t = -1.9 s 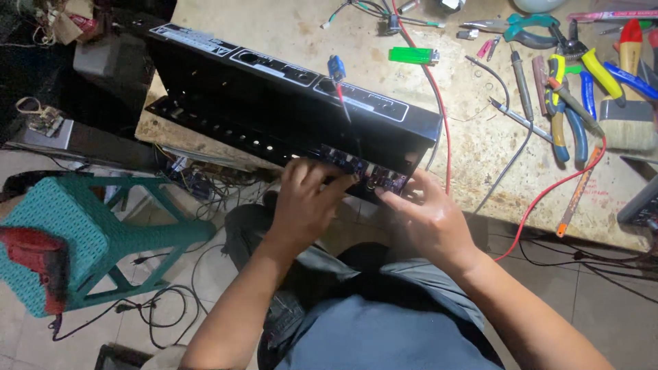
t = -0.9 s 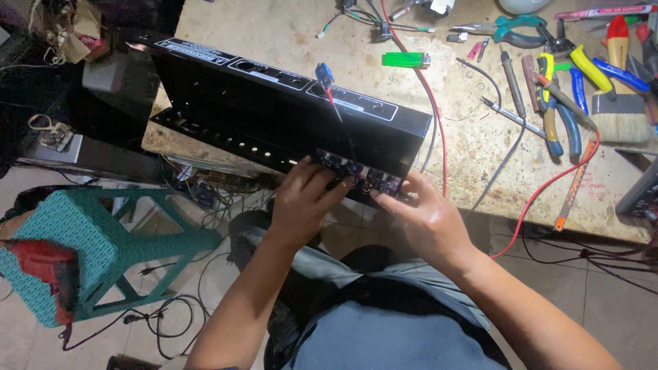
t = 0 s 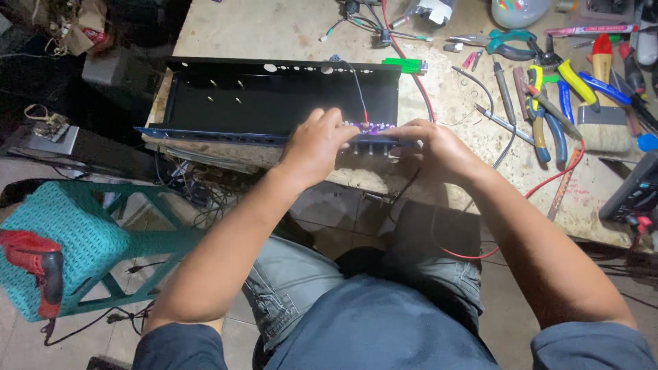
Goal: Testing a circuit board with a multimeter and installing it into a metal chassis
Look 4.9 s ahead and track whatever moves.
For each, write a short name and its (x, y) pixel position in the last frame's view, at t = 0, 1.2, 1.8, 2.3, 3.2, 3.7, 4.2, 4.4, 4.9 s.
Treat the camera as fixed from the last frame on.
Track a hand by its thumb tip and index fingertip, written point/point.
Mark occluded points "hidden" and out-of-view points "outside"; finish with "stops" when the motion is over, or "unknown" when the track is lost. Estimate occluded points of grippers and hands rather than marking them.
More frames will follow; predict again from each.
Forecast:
black metal chassis with blue front panel: (283, 103) (278, 102) (284, 87) (308, 122) (292, 98) (269, 90) (266, 99) (266, 111) (271, 119)
purple circuit board with potentiometers: (370, 131) (357, 127) (363, 94) (385, 109) (369, 88) (358, 74) (357, 82) (358, 91) (357, 104)
left hand: (349, 143)/(351, 141) (325, 147)/(341, 133) (329, 108)/(344, 89) (355, 120)/(370, 106) (341, 99)/(350, 87) (326, 82)/(336, 67) (327, 91)/(332, 74) (329, 101)/(336, 80) (333, 135)/(337, 94)
right hand: (394, 161)/(384, 137) (378, 142)/(374, 132) (407, 89)/(405, 79) (414, 101)/(415, 80) (423, 65)/(414, 53) (402, 57)/(401, 57) (395, 66)/(400, 63) (397, 70)/(410, 62) (411, 80)/(418, 72)

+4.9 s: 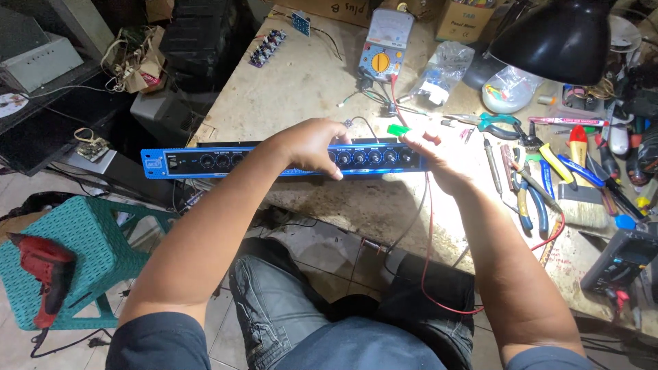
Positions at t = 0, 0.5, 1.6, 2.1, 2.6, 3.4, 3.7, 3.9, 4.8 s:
black metal chassis with blue front panel: (288, 160) (296, 171) (292, 167) stops
purple circuit board with potentiometers: (362, 156) (376, 174) (365, 170) (365, 172) (364, 173) (370, 168) (367, 169) (366, 169) (376, 168)
left hand: (339, 179)/(346, 146) (342, 197)/(351, 178) (352, 186)/(358, 176) (351, 189)/(359, 177) (348, 189)/(355, 179) (304, 200)/(306, 183) (304, 199)/(303, 184) (305, 198)/(303, 187) (303, 198)/(303, 190)
right hand: (410, 142)/(417, 136) (398, 184)/(393, 170) (384, 177)/(375, 177) (382, 184)/(375, 177) (383, 186)/(380, 179) (351, 195)/(345, 182) (338, 192)/(336, 182) (336, 191)/(336, 183) (328, 189)/(326, 185)

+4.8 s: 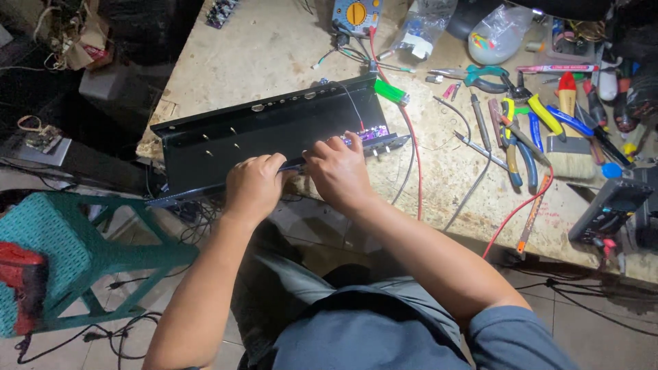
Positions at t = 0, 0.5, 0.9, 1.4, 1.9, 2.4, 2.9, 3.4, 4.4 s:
black metal chassis with blue front panel: (272, 139) (272, 138) (274, 134) (277, 132) (282, 129) (280, 129) (281, 130) (287, 137) (295, 149)
purple circuit board with potentiometers: (360, 135) (360, 133) (356, 134) (356, 135) (357, 133) (356, 134) (357, 135) (362, 155) (389, 174)
left hand: (284, 174)/(283, 166) (284, 172)/(284, 162) (263, 181)/(251, 162) (319, 163)/(318, 147) (321, 164)/(321, 147) (315, 167)/(316, 150) (277, 179)/(277, 162) (265, 183)/(275, 176) (276, 177)/(284, 190)
right hand: (310, 163)/(308, 158) (311, 160)/(306, 156) (398, 148)/(402, 125) (396, 140)/(395, 127) (395, 137)/(393, 125) (396, 139)/(394, 126) (396, 141)/(394, 129) (407, 169)/(401, 158) (440, 199)/(439, 192)

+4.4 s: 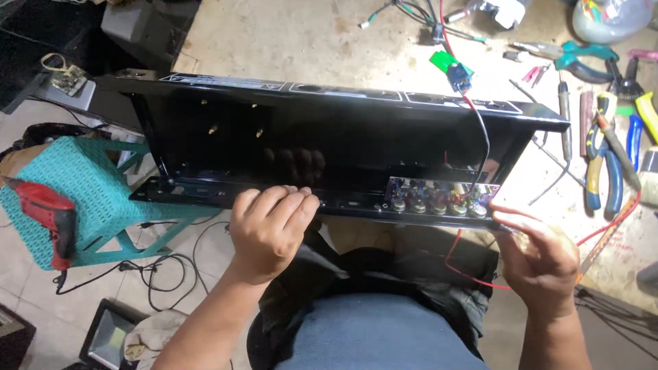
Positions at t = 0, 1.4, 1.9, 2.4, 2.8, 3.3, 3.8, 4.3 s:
black metal chassis with blue front panel: (329, 147) (329, 152) (329, 158) (345, 163) (345, 163) (313, 137) (311, 121) (306, 124)
purple circuit board with potentiometers: (442, 195) (435, 190) (438, 198) (450, 199) (455, 199) (418, 154) (404, 129) (406, 130)
left hand: (303, 184)/(311, 201) (291, 191)/(316, 202) (296, 199)/(317, 204) (314, 204)/(328, 211) (311, 208)/(328, 214) (296, 189)/(313, 179) (314, 176)/(312, 147) (391, 164)/(387, 116)
right hand: (497, 227)/(499, 221) (488, 224)/(489, 211) (483, 237)/(490, 218) (413, 228)/(429, 212) (412, 225)/(427, 215) (434, 216)/(459, 194) (444, 173)/(459, 124) (440, 159)/(438, 130)

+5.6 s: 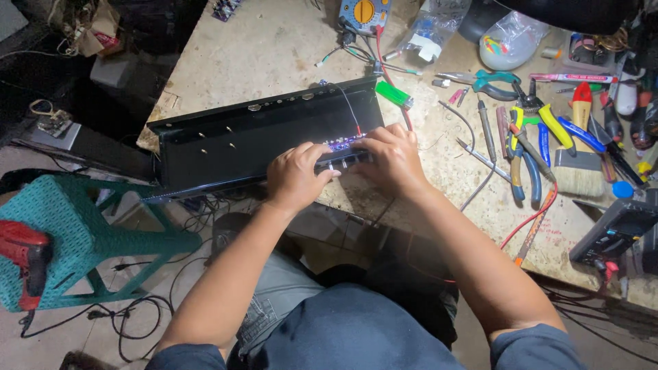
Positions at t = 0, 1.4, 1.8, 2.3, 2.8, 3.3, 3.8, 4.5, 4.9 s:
left hand: (332, 176)/(328, 154) (331, 173)/(328, 153) (329, 173)/(328, 153) (329, 175)/(328, 153) (325, 154)/(325, 149) (325, 152)/(327, 147) (325, 154)/(325, 147) (327, 152)/(325, 143) (334, 147)/(332, 141)
right hand: (354, 171)/(355, 145) (347, 174)/(348, 149) (347, 174)/(348, 149) (346, 178)/(347, 150) (334, 178)/(327, 154) (335, 177)/(325, 153) (328, 175)/(328, 170) (327, 170)/(330, 171) (359, 169)/(358, 160)

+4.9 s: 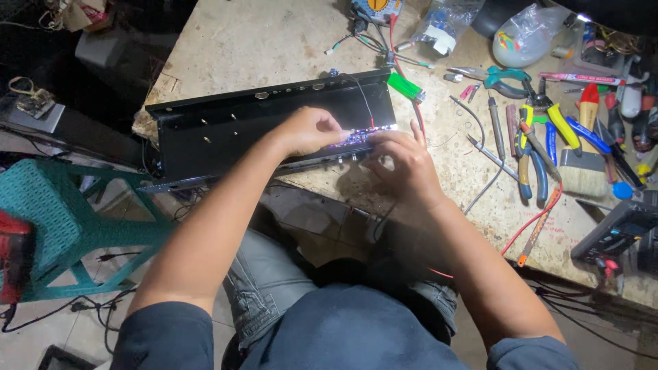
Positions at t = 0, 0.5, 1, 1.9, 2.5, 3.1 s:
purple circuit board with potentiometers: (358, 138) (368, 137) (370, 136) (357, 92) (356, 99) (355, 101)
left hand: (345, 140)/(342, 134) (361, 135)/(358, 132) (359, 133)/(358, 132) (343, 97)/(341, 92) stops
right hand: (371, 163)/(372, 154) (383, 159)/(382, 158) (393, 159)/(397, 150) (402, 136)/(418, 109) (347, 129)/(366, 97) (342, 135)/(360, 97)

